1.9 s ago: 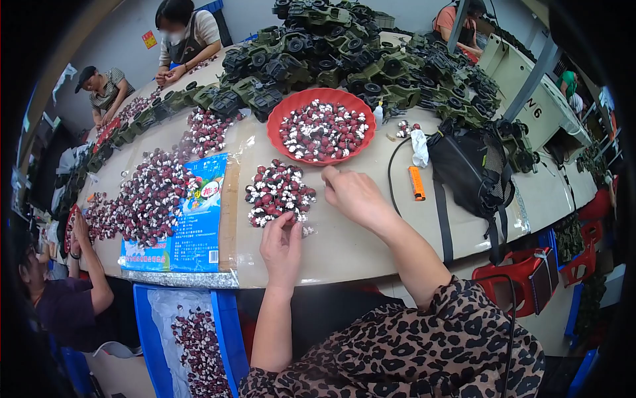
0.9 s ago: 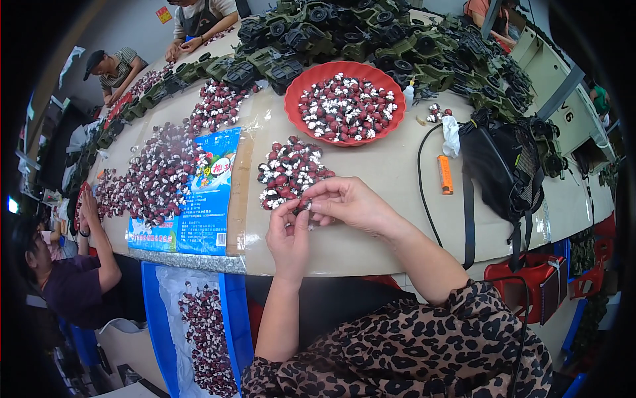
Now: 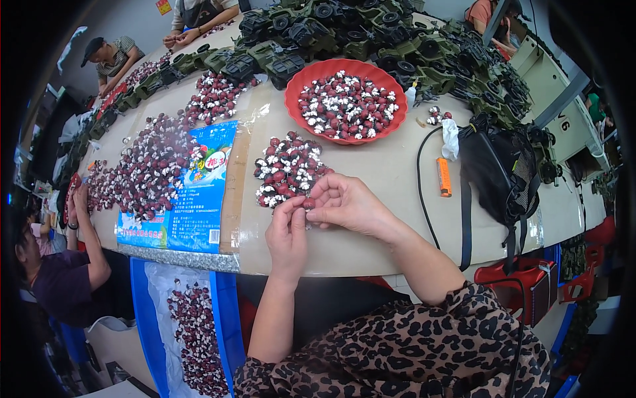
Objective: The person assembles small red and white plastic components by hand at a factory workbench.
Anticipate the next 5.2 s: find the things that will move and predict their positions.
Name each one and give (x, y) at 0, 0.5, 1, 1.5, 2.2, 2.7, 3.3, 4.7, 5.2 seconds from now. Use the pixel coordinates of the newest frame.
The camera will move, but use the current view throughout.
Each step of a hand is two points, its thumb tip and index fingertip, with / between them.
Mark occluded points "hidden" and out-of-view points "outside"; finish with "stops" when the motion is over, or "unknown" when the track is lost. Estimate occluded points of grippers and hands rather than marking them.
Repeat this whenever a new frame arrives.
red and white plastic figurine: (309, 203) (312, 206) (308, 205) (306, 202) (306, 203) (305, 204) (304, 205) (330, 186) (365, 172)
right hand: (311, 214)/(314, 203) (314, 217)/(316, 201) (312, 218)/(313, 201) (315, 206)/(306, 195) (315, 205)/(309, 189) (314, 206)/(307, 191) (310, 209)/(306, 193) (334, 199)/(327, 181) (325, 220)/(323, 207)

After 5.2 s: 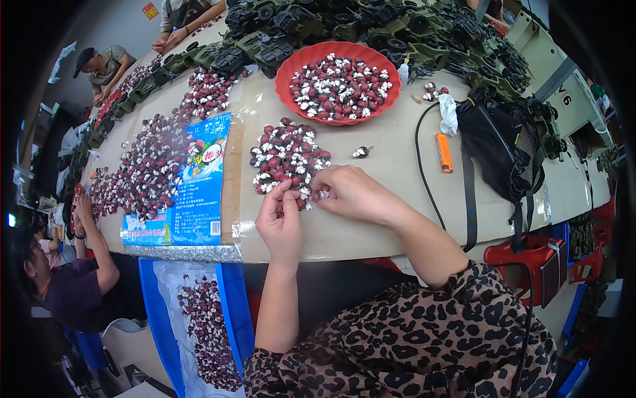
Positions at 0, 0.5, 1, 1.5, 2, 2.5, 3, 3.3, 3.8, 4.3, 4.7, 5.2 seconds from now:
red and white plastic figurine: (321, 194) (307, 187) (307, 188) (308, 189) (307, 188) (302, 187) (302, 190) (304, 192) (304, 192) (305, 194) (304, 190) (295, 186)
left hand: (291, 195)/(290, 181) (309, 198)/(300, 184) (309, 200)/(301, 187) (309, 199)/(302, 187) (309, 199)/(303, 187) (306, 197)/(296, 185) (297, 196)/(300, 184) (298, 196)/(304, 184) (299, 195)/(304, 184) (298, 195)/(303, 184) (299, 197)/(305, 184) (297, 195)/(295, 177)
right hand: (323, 203)/(321, 190) (314, 188)/(308, 185) (314, 187)/(309, 186) (313, 185)/(311, 189) (315, 186)/(309, 186) (314, 193)/(310, 183) (309, 199)/(305, 184) (309, 203)/(304, 184) (310, 202)/(304, 183) (311, 204)/(305, 185) (312, 202)/(306, 186) (305, 188)/(302, 184)

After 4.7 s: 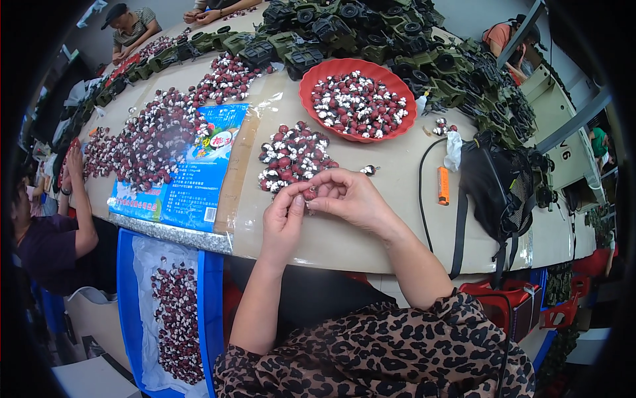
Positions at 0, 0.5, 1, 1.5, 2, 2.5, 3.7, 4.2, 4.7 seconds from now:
red and white plastic figurine: (309, 194) (302, 188) (298, 189) (297, 189) (297, 189) (296, 191) (302, 190) stops
left hand: (303, 200)/(311, 188) (301, 197)/(303, 180) (296, 196)/(296, 181) (293, 197)/(293, 184) (302, 196)/(294, 178) (302, 199)/(293, 187) (298, 199)/(298, 188) (300, 199)/(300, 192) (300, 200)/(300, 195)
right hand: (315, 207)/(311, 191) (311, 193)/(308, 188) (307, 188)/(302, 190) (301, 194)/(297, 195) (302, 188)/(298, 192) (304, 196)/(299, 187) (310, 187)/(304, 184) (310, 187)/(303, 190) (311, 187)/(303, 189)

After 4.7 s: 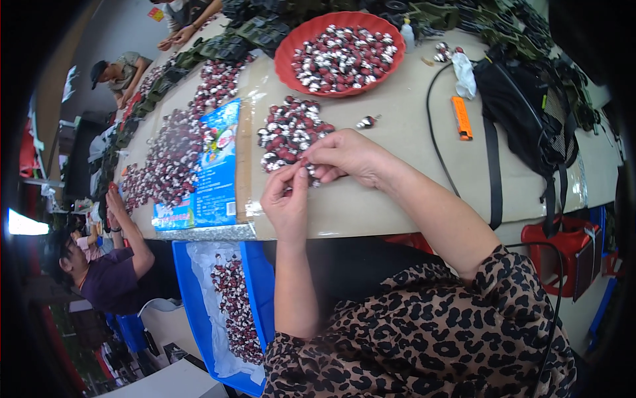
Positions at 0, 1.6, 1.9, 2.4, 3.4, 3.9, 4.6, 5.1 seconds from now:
red and white plastic figurine: (305, 163) (306, 167) (306, 164) (306, 165) (308, 162) (324, 144) hidden hidden
left hand: (304, 172)/(303, 166) (309, 177)/(302, 165) (308, 173)/(303, 162) (308, 175)/(303, 162) (310, 174)/(303, 161) (286, 169)/(279, 155) (287, 169)/(288, 156) (269, 170)/(275, 159)

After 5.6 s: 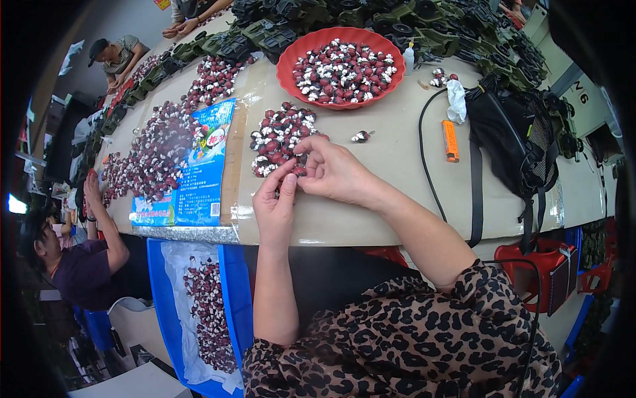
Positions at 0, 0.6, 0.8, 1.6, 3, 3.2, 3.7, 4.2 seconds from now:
right hand: (303, 182)/(299, 160) (303, 175)/(297, 170) (304, 176)/(299, 170) (302, 186)/(304, 174) (306, 177)/(306, 170) (306, 178)/(305, 171) (304, 176)/(302, 168) (305, 167)/(300, 161)

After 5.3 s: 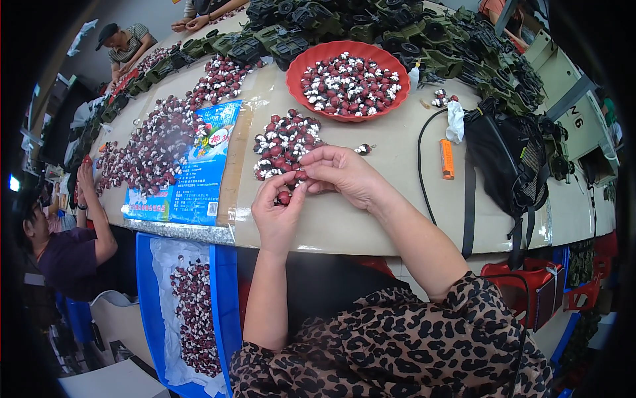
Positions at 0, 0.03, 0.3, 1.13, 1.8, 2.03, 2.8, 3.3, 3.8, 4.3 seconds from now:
red and white plastic figurine: (301, 176) (301, 176) (302, 172) (301, 174) (299, 176) (299, 176) (300, 176) (300, 176) (315, 166) (390, 136)
right hand: (309, 170)/(305, 165) (309, 170)/(305, 165) (310, 166)/(305, 164) (308, 167)/(297, 165) (305, 171)/(295, 169) (305, 172)/(295, 170) (304, 173)/(296, 170) (303, 172)/(296, 169) (315, 156)/(313, 152) (330, 156)/(330, 144)

